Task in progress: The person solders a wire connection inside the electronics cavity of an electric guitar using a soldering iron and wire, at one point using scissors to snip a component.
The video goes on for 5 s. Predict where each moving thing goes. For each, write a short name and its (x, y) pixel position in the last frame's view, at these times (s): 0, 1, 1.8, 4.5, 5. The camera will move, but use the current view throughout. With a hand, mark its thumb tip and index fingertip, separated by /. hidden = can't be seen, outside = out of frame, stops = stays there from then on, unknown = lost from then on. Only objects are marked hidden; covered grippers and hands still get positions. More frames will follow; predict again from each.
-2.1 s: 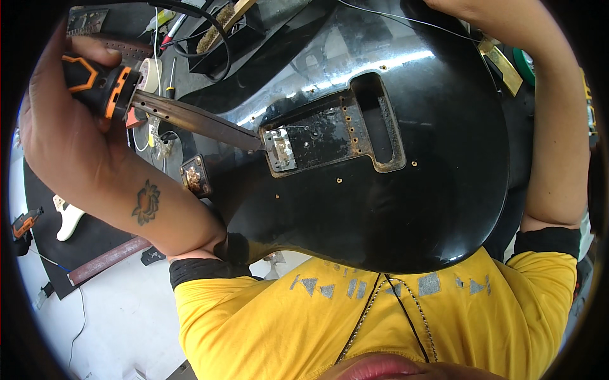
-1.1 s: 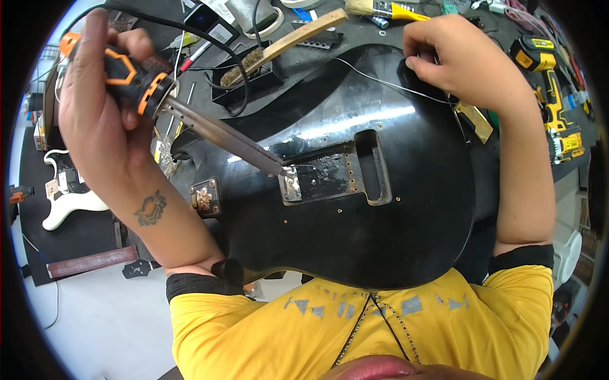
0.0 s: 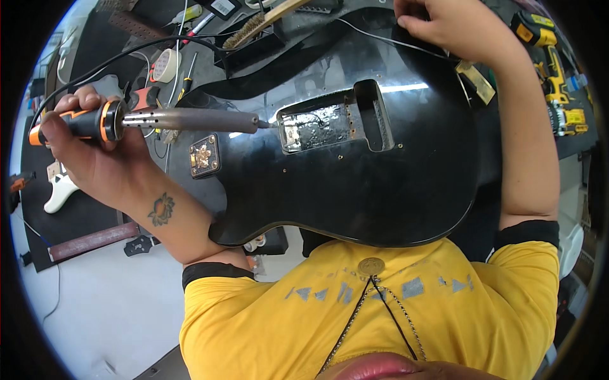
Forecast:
orange and black soldering iron: (135, 120) (179, 72) (206, 75) (203, 73) (213, 70)
left hand: (46, 126)/(73, 97) (91, 20)/(113, 19) (129, 1)/(150, 1) (139, 2)/(148, 1) outside
right hand: (411, 20)/(415, 18) (408, 27)/(410, 26) (409, 34)/(411, 31) unknown

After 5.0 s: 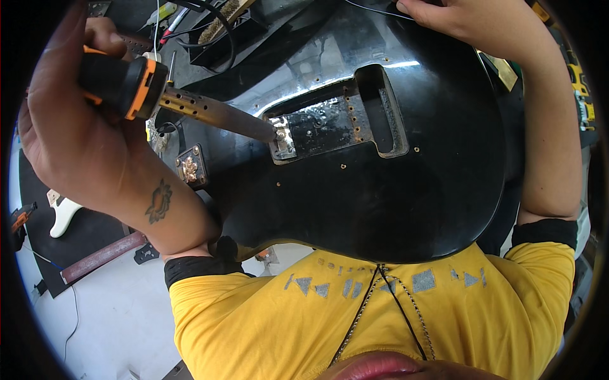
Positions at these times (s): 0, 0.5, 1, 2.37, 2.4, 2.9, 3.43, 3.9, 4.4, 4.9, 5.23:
orange and black soldering iron: (160, 94) (161, 93) (161, 101) (161, 97) (161, 98) (169, 96) (173, 109) (169, 113) (162, 127) (160, 112) (162, 108)

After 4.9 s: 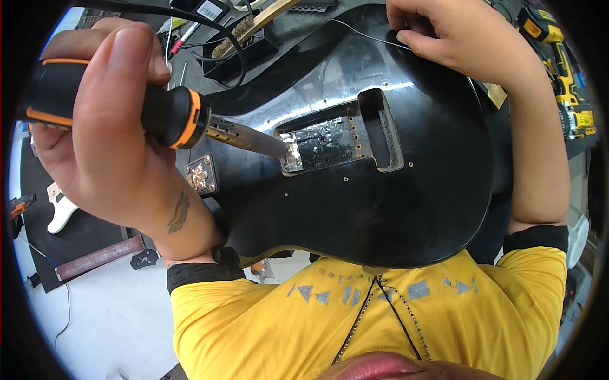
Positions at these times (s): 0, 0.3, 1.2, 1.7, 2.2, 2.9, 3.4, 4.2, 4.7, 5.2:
orange and black soldering iron: (192, 120) (192, 116) (201, 127) (194, 109) (185, 102) (181, 98) (181, 102) (183, 97) stops
left hand: (126, 49)/(125, 37) (117, 56)/(121, 44) (120, 76)/(120, 50) (128, 45)/(128, 34) (122, 49)/(127, 39) (113, 48)/(117, 41) (124, 41)/(122, 39) (126, 34)/(125, 32) (129, 28)/(127, 26) (129, 26)/(128, 24)

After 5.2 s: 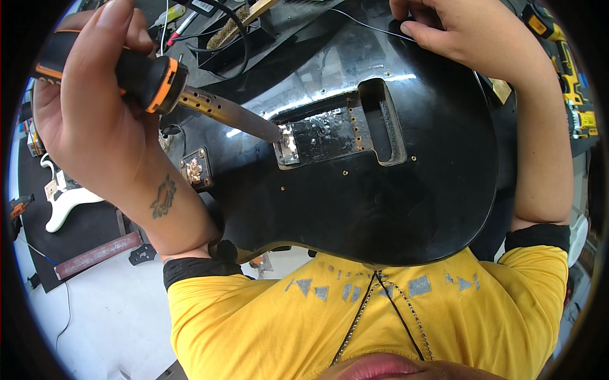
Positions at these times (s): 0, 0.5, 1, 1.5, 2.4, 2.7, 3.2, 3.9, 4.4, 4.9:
orange and black soldering iron: (171, 88) (175, 90) (157, 101) (151, 108) (134, 107) (133, 104) (126, 108) (159, 99) stops
thin silver solder wire: (374, 29) (374, 29) (376, 29) (376, 29) (343, 36) (339, 28) (308, 117) (302, 123) stops
left hand: (114, 18)/(114, 16) (118, 17)/(119, 15) (93, 39)/(95, 36) (78, 54)/(86, 42) (65, 66)/(78, 43) (47, 78)/(72, 31) unknown

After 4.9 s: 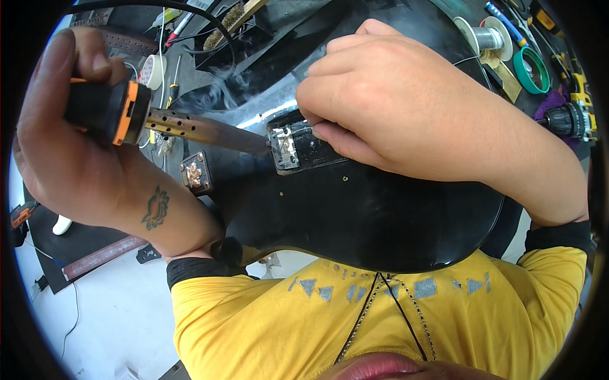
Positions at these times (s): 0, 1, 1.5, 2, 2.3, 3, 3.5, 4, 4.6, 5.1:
orange and black soldering iron: (144, 116) (172, 115) (170, 112) (172, 110) (164, 111) (173, 110) stops
thin silver solder wire: (301, 129) (319, 115) (321, 113) (321, 113) (322, 113) stops
left hand: (56, 59)/(74, 54) (72, 54)/(88, 36) (74, 55)/(88, 35) (77, 57)/(90, 38) (74, 60)/(89, 39) (76, 60)/(94, 34) (76, 60)/(94, 34) (75, 57)/(90, 37) (77, 61)/(91, 37) (83, 58)/(96, 36)
right hand: (328, 119)/(326, 110) (346, 119)/(366, 102) (353, 127)/(372, 107) (356, 125)/(376, 108) (357, 122)/(376, 105) (358, 120)/(376, 102) (358, 122)/(376, 105) (353, 111)/(370, 96) (360, 118)/(377, 105) (358, 116)/(377, 102)

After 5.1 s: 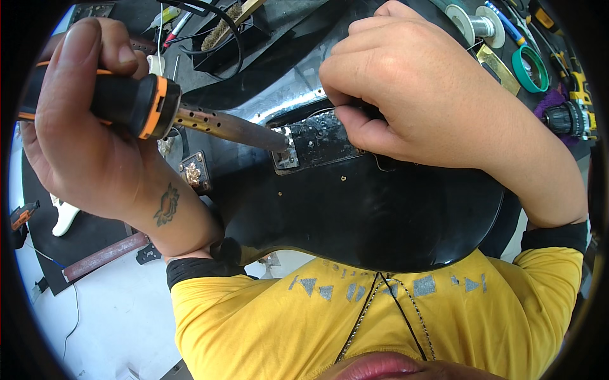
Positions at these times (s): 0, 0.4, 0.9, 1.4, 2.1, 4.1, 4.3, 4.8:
orange and black soldering iron: (168, 110) (157, 113) (170, 111) (169, 113) (131, 136) (210, 97) (209, 98) (203, 102)
thin silver solder wire: (324, 110) (325, 110) (324, 110) (324, 109) (321, 109) (335, 112) (336, 113) (335, 105)
left hand: (81, 61)/(94, 39) (65, 66)/(77, 48) (74, 65)/(91, 39) (72, 63)/(87, 37) (56, 128)/(66, 114) (141, 121)/(150, 132) stops
right hand: (356, 116)/(374, 101) (352, 108)/(368, 93) (356, 119)/(375, 105) (359, 115)/(378, 102) (363, 102)/(363, 95) (375, 106)/(365, 102) (373, 106)/(363, 102) (372, 101)/(364, 95)

